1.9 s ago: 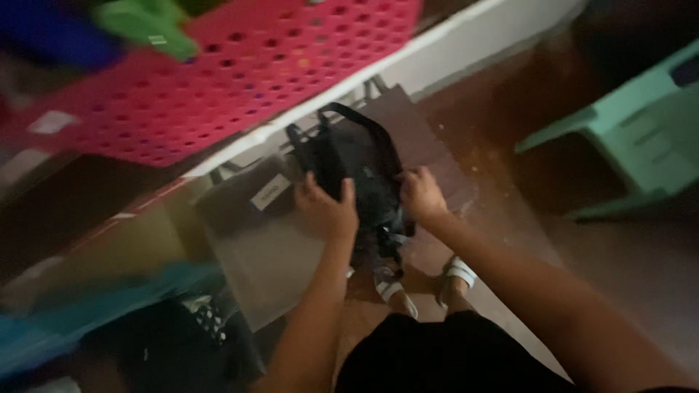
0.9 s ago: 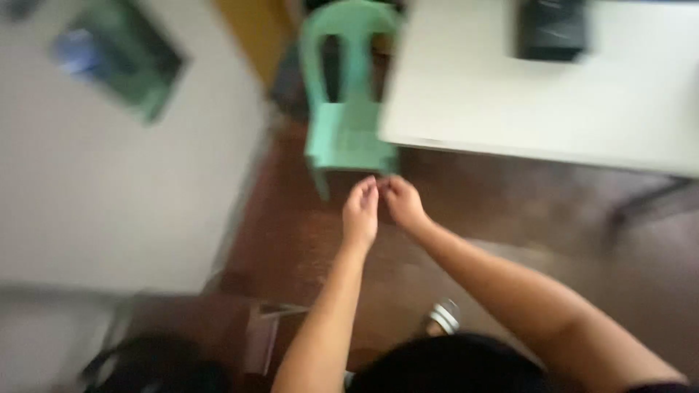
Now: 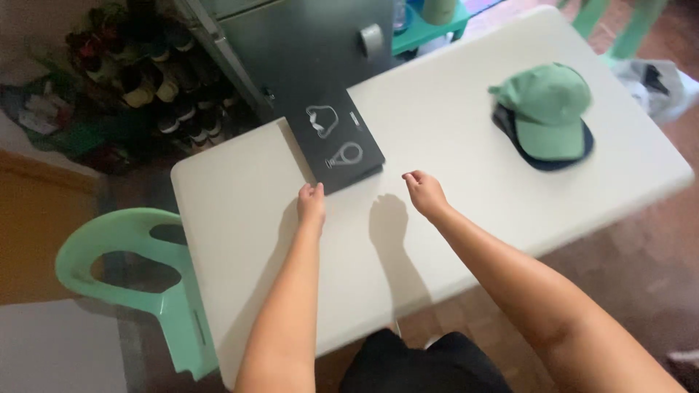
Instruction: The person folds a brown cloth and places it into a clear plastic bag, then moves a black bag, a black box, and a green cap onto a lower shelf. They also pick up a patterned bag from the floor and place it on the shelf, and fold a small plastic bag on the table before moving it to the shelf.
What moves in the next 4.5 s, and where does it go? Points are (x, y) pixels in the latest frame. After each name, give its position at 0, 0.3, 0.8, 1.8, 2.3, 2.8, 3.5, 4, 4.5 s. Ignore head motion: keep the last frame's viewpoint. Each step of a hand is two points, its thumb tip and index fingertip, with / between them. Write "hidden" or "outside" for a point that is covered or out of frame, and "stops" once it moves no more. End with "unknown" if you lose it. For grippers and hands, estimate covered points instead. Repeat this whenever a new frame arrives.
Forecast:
black product box: (334, 138) (346, 124) (328, 157) outside outside outside outside hidden hidden
left hand: (319, 184)/(308, 183) (335, 162)/(326, 166) (340, 192)/(326, 202) outside outside outside outside outside outside
right hand: (407, 175)/(405, 177) (399, 138)/(400, 143) (379, 172)/(401, 171) outside outside outside outside outside outside

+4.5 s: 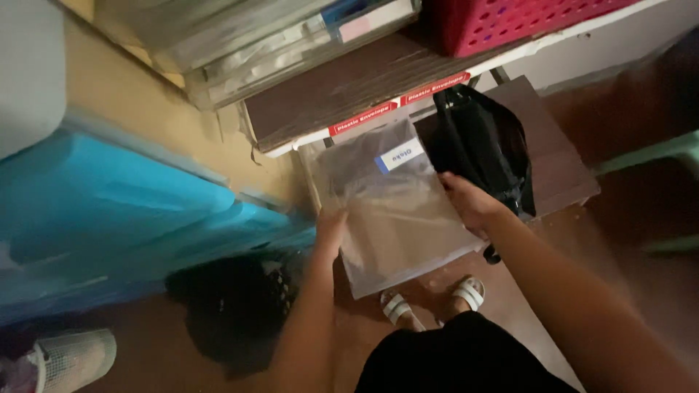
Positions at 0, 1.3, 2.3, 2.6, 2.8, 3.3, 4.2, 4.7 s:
frosted plastic bag with brown cloth: (393, 207) (223, 187) stops
left hand: (343, 205)/(337, 202) (624, 218)/(640, 190) outside outside outside outside outside outside
right hand: (451, 205)/(437, 182) (575, 241)/(589, 221) outside outside outside outside outside (521, 306)/(435, 267)

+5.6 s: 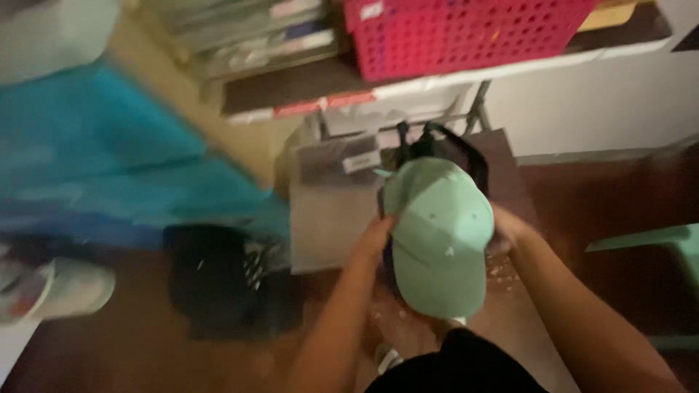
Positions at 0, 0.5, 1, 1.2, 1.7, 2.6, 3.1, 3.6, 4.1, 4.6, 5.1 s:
green cap stacked on navy cap: (437, 233) (377, 154) (374, 156) (449, 149) stops
black clothes: (205, 267) (205, 267) (205, 267) (205, 267) (205, 267) (285, 225) (280, 257) (290, 252) (271, 239) (279, 231) (290, 240)
left hand: (392, 213)/(385, 215) (336, 144)/(346, 147) (347, 151)/(337, 144) (345, 148)/(343, 139) (248, 208)/(249, 207) (208, 216)/(194, 188) (212, 259)/(214, 244) (216, 234)/(215, 222) (255, 232)/(256, 219) (233, 203)/(235, 201) (215, 226)/(224, 228)
right hand: (468, 202)/(454, 206) (397, 122)/(391, 116) (413, 141)/(414, 133) (411, 130)/(407, 123) (289, 201)/(283, 197) (272, 201)/(266, 184) (273, 265)/(274, 253) (312, 242)/(314, 248) (255, 222)/(259, 218) (261, 212)/(261, 203) (241, 223)/(230, 193)

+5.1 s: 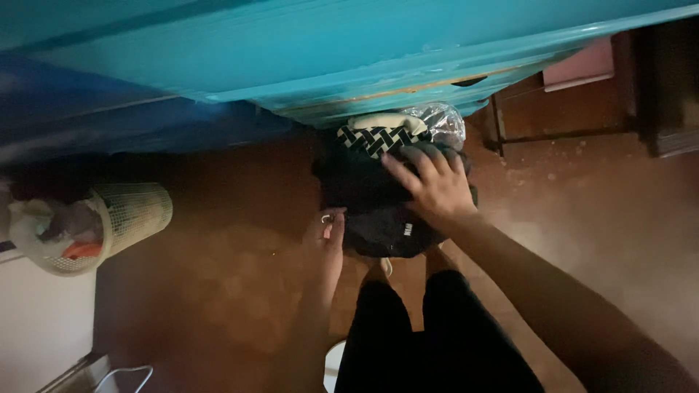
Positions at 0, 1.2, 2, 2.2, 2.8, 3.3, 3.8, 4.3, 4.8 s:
black clothes: (382, 199) (419, 287) (431, 236) (399, 220) (356, 167) (356, 167) (356, 167) hidden hidden
black and cream patterned bag: (380, 134) (409, 157) (553, 146) (585, 176) (638, 255) outside outside outside outside
small clear zip bag: (442, 123) (488, 132) (641, 105) (667, 127) hidden hidden hidden hidden outside
left hand: (338, 214)/(342, 213) (386, 357)/(395, 337) (421, 261)/(422, 230) (378, 201)/(369, 171) (540, 254)/(520, 206) outside outside outside outside
right hand: (403, 207)/(388, 162) (438, 164)/(457, 150) (621, 163)/(634, 165) (623, 219)/(646, 184) outside outside outside outside outside

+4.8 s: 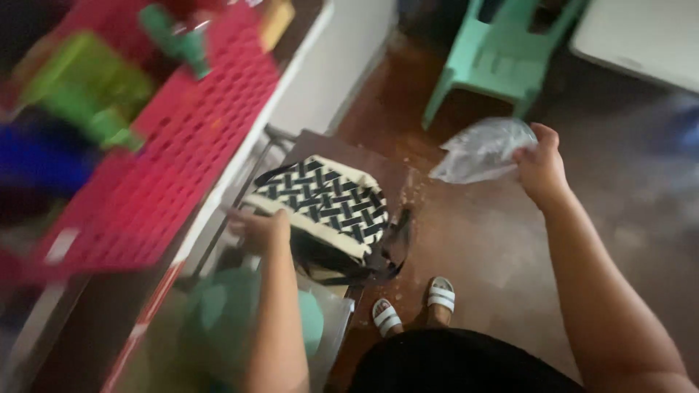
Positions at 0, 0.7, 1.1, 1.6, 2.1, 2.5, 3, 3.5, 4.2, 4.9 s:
small clear zip bag: (484, 151) (693, 99) outside outside outside outside outside outside (698, 80) outside
left hand: (283, 211)/(226, 205) (600, 84)/(597, 84) outside outside (695, 23)/(685, 24) (673, 31)/(661, 33) (651, 46)/(640, 43) outside outside outside
right hand: (519, 154)/(532, 129) outside outside outside outside outside outside outside outside outside

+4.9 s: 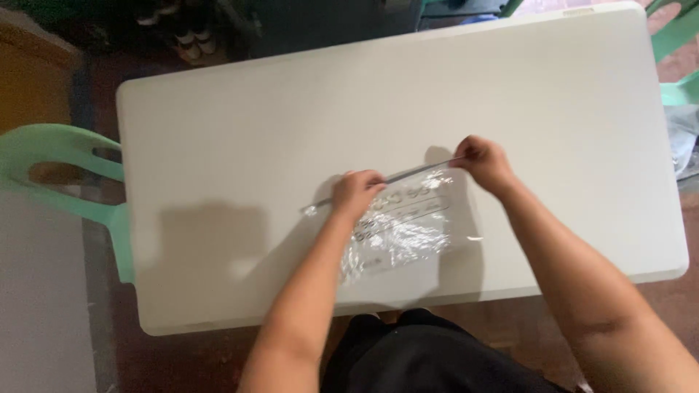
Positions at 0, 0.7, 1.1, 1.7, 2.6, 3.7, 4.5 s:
small clear zip bag: (402, 224) (377, 175) (345, 172) (361, 193) (356, 207) (373, 197) (373, 194)
left hand: (385, 187)/(382, 182) (321, 225)/(316, 221) (368, 255)/(376, 224) (378, 257)/(408, 241) (369, 309)/(374, 277) (340, 248)/(341, 238) (349, 226)/(341, 202)
right hand: (452, 162)/(457, 158) (389, 254)/(385, 231) (405, 230)/(386, 217) (415, 225)/(400, 209) (393, 201)/(390, 175) (409, 201)/(405, 197) (411, 175)/(422, 167)

